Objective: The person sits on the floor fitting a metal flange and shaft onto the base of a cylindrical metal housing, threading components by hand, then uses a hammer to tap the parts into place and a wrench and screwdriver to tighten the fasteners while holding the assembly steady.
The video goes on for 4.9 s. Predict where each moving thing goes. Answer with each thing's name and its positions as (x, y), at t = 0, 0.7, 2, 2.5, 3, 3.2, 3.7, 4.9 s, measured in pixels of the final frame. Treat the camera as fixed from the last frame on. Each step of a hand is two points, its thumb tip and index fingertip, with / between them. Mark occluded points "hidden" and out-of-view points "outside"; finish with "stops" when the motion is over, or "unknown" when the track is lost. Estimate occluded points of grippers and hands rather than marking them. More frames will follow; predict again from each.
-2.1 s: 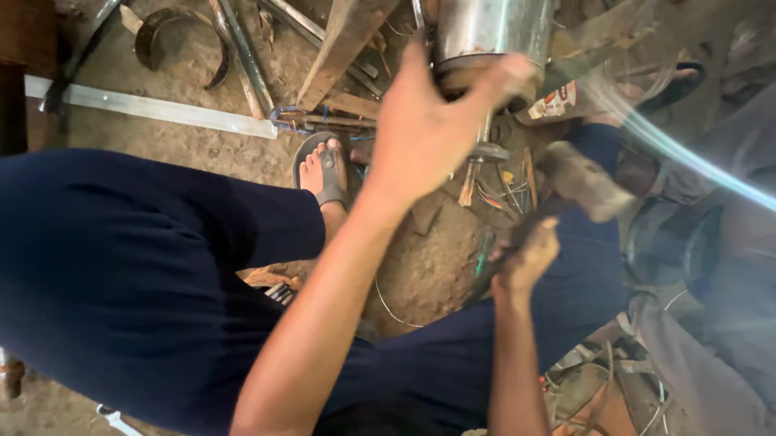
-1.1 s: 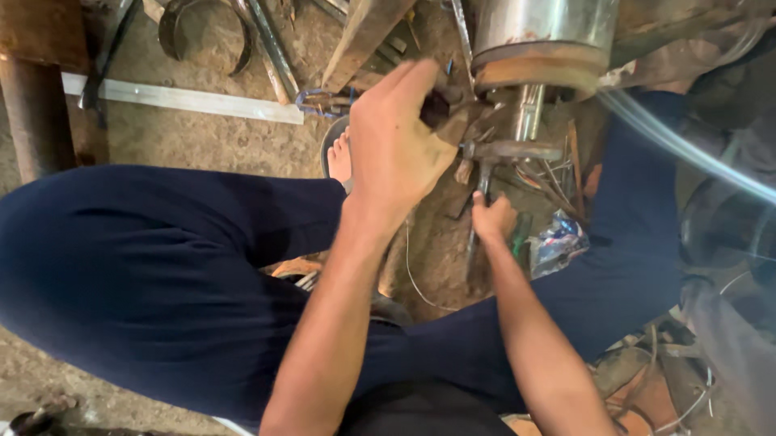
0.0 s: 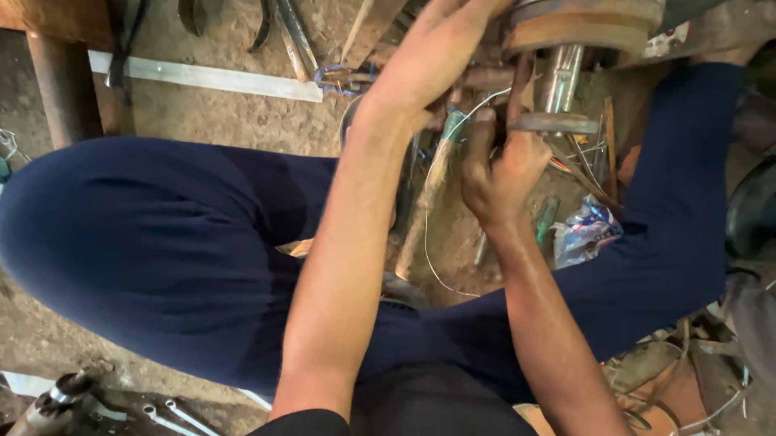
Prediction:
metal flange plate on shaft: (553, 124) (553, 124) (558, 124) (547, 128) (522, 133) (498, 135) (517, 136) (553, 100)
left hand: outside/(514, 5) outside/(533, 18) (491, 70)/(479, 81) (495, 153)/(508, 65) (470, 148)/(490, 106) (463, 146)/(469, 132) (538, 82)/(508, 87) (459, 205)/(461, 203)
right hand: (487, 115)/(528, 60) (460, 116)/(536, 59) (478, 119)/(518, 91) (516, 132)/(520, 112) (493, 138)/(501, 123) (481, 141)/(484, 129) (477, 153)/(489, 148) (614, 60)/(686, 40)

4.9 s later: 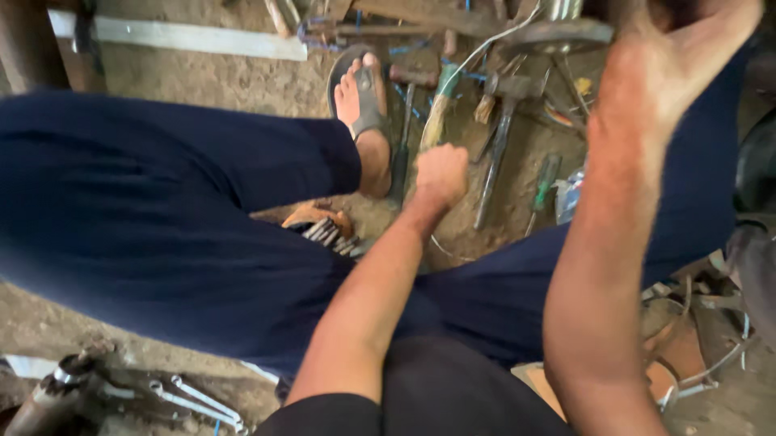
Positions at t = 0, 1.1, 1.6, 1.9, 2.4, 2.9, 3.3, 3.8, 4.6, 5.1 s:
sledge hammer with metal handle: (500, 139) (500, 139) (500, 139) (500, 139) (500, 139) (500, 139) (500, 139) (500, 139) (502, 136) (645, 112)
metal flange plate on shaft: (558, 36) (559, 54) (576, 58) (579, 59) (586, 59) (584, 58) (596, 54) (602, 54) (529, 78) (553, 63)
left hand: (457, 166)/(459, 164) (490, 34)/(540, 28) (508, 16)/(567, 78) (512, 22)/(531, 121) (512, 39)/(579, 27) (527, 32)/(558, 65) (537, 37)/(588, 20) (538, 29)/(580, 15) outside outside
right hand: outside (641, 22)/(618, 18) (617, 93)/outside (644, 80)/(614, 2) (603, 74)/outside (587, 57)/outside (624, 71)/outside (602, 64)/outside (475, 121)/(530, 116) (633, 127)/(595, 159)

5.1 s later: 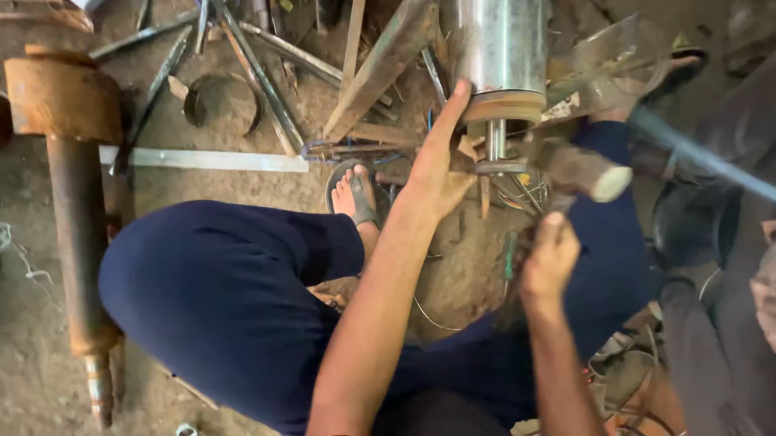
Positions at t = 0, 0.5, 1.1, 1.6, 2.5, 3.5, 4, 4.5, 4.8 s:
sledge hammer with metal handle: (561, 206) (732, 162) (662, 44) (652, 56) (636, 76) (615, 90) (605, 90) (597, 81) outside
rusty round end cap: (503, 109) (515, 106) (519, 115) (516, 117) (498, 115) (498, 122) (491, 121) stops
metal flange plate on shaft: (497, 167) (520, 166) hidden hidden (497, 164) (488, 161) stops
left hand: (457, 93)/(501, 106) (473, 100)/(514, 104) (475, 108)/(512, 111) (475, 114)/(506, 118) (469, 118)/(506, 123) (464, 100)/(500, 99) (448, 102)/(499, 109) (452, 103)/(494, 111) (453, 105)/(490, 113)
right hand: (560, 214)/(540, 238) (748, 124)/(701, 116) (676, 75)/(672, 110) (663, 83)/(649, 99) (638, 94)/(652, 100) (564, 91)/(571, 87) (567, 66)/(555, 77) (558, 71)/(556, 58) outside

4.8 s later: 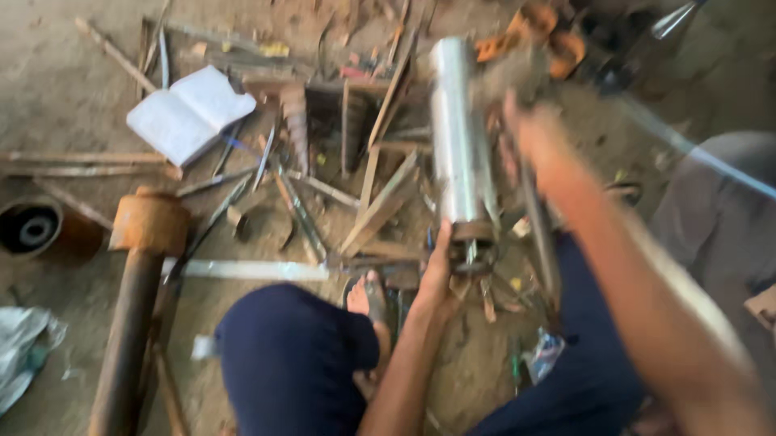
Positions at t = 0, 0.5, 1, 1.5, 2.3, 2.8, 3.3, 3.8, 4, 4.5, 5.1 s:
sledge hammer with metal handle: (521, 145) (582, 229) (576, 267) (564, 281) (581, 282) (572, 246) (551, 228) (550, 233) (552, 230) (553, 215) (575, 202)
left hand: (443, 227)/(472, 232) (447, 225)/(475, 232) (507, 109)/(488, 71) (493, 118)/(476, 78) (436, 225)/(482, 229) (447, 234)/(477, 234) (450, 237)/(494, 242) (450, 235)/(493, 241) (451, 235)/(483, 238) (455, 235)/(485, 241) (470, 238)/(491, 248)
right hand: (508, 100)/(500, 137) (582, 197)/(567, 214) (569, 249)/(559, 264) (563, 265)/(552, 275) (579, 260)/(561, 269) (553, 229)/(544, 241) (531, 224)/(530, 236) (530, 224)/(531, 240) (536, 224)/(534, 236) (550, 214)/(554, 233) (598, 193)/(595, 216)

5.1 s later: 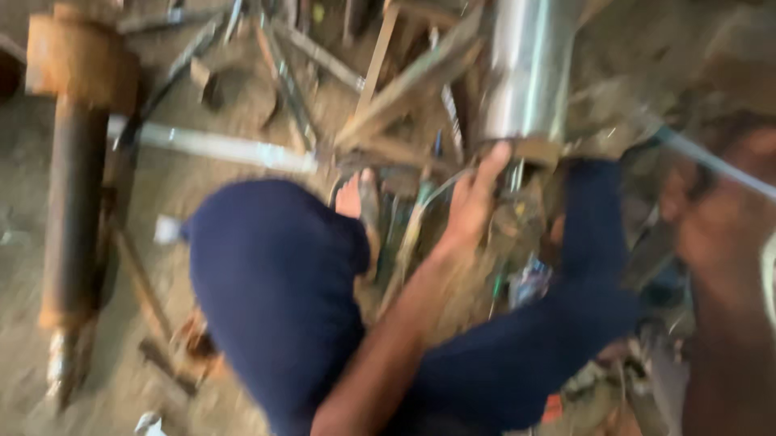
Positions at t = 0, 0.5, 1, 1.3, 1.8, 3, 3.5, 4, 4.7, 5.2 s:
sledge hammer with metal handle: (681, 127) (708, 118) (758, 127) (658, 196) hidden (650, 165) (652, 166) (669, 208) (692, 261) (478, 274)
rusty round end cap: (524, 151) (518, 155) (514, 161) (513, 158) (510, 157) (508, 148) (515, 146) (510, 165) (503, 186) (500, 200)
metal flange plate on shaft: hidden hidden hidden hidden hidden (490, 181) (505, 185) hidden hidden hidden
left hand: (502, 149)/(519, 164) (500, 154)/(510, 166) (496, 159)/(513, 180) (497, 157)/(500, 157) (505, 161)/(495, 170) (467, 139)/(521, 151) (489, 148)/(529, 167) (481, 158)/(495, 160) (467, 182)/(509, 188) (462, 194)/(476, 195)
right hand: (712, 117)/(681, 147) (681, 123)/(669, 152) outside/(705, 186) (646, 171)/(655, 158) (749, 145)/(702, 146) (623, 169)/(613, 183) (628, 192)/(642, 180) outside/(759, 177) (720, 248)/(649, 254) (497, 229)/(475, 244)

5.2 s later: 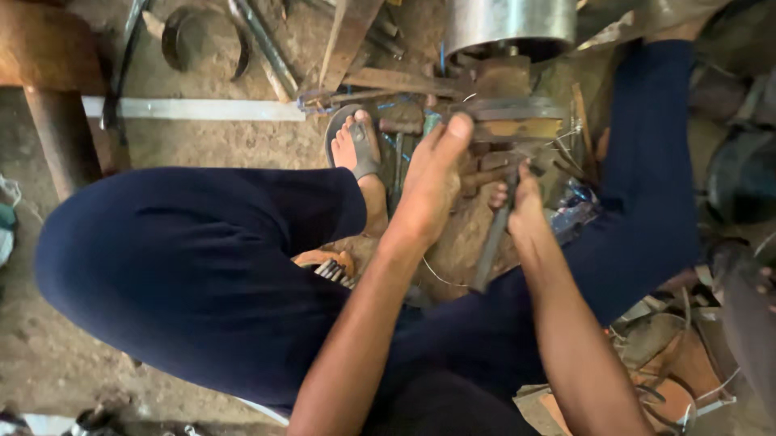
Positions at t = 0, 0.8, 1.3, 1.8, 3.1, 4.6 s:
sledge hammer with metal handle: (506, 206) (486, 203) stops
left hand: (456, 119)/(485, 115) (540, 157)/(498, 36) (489, 145)/(467, 74) (465, 136)/(458, 116) (106, 219)/(63, 200) (502, 100)/(501, 105)
right hand: (530, 149)/(505, 170) (533, 145)/(534, 144) (583, 106)/(564, 114) (554, 148)/(566, 109) (431, 219)/(442, 207) (631, 116)/(629, 138)

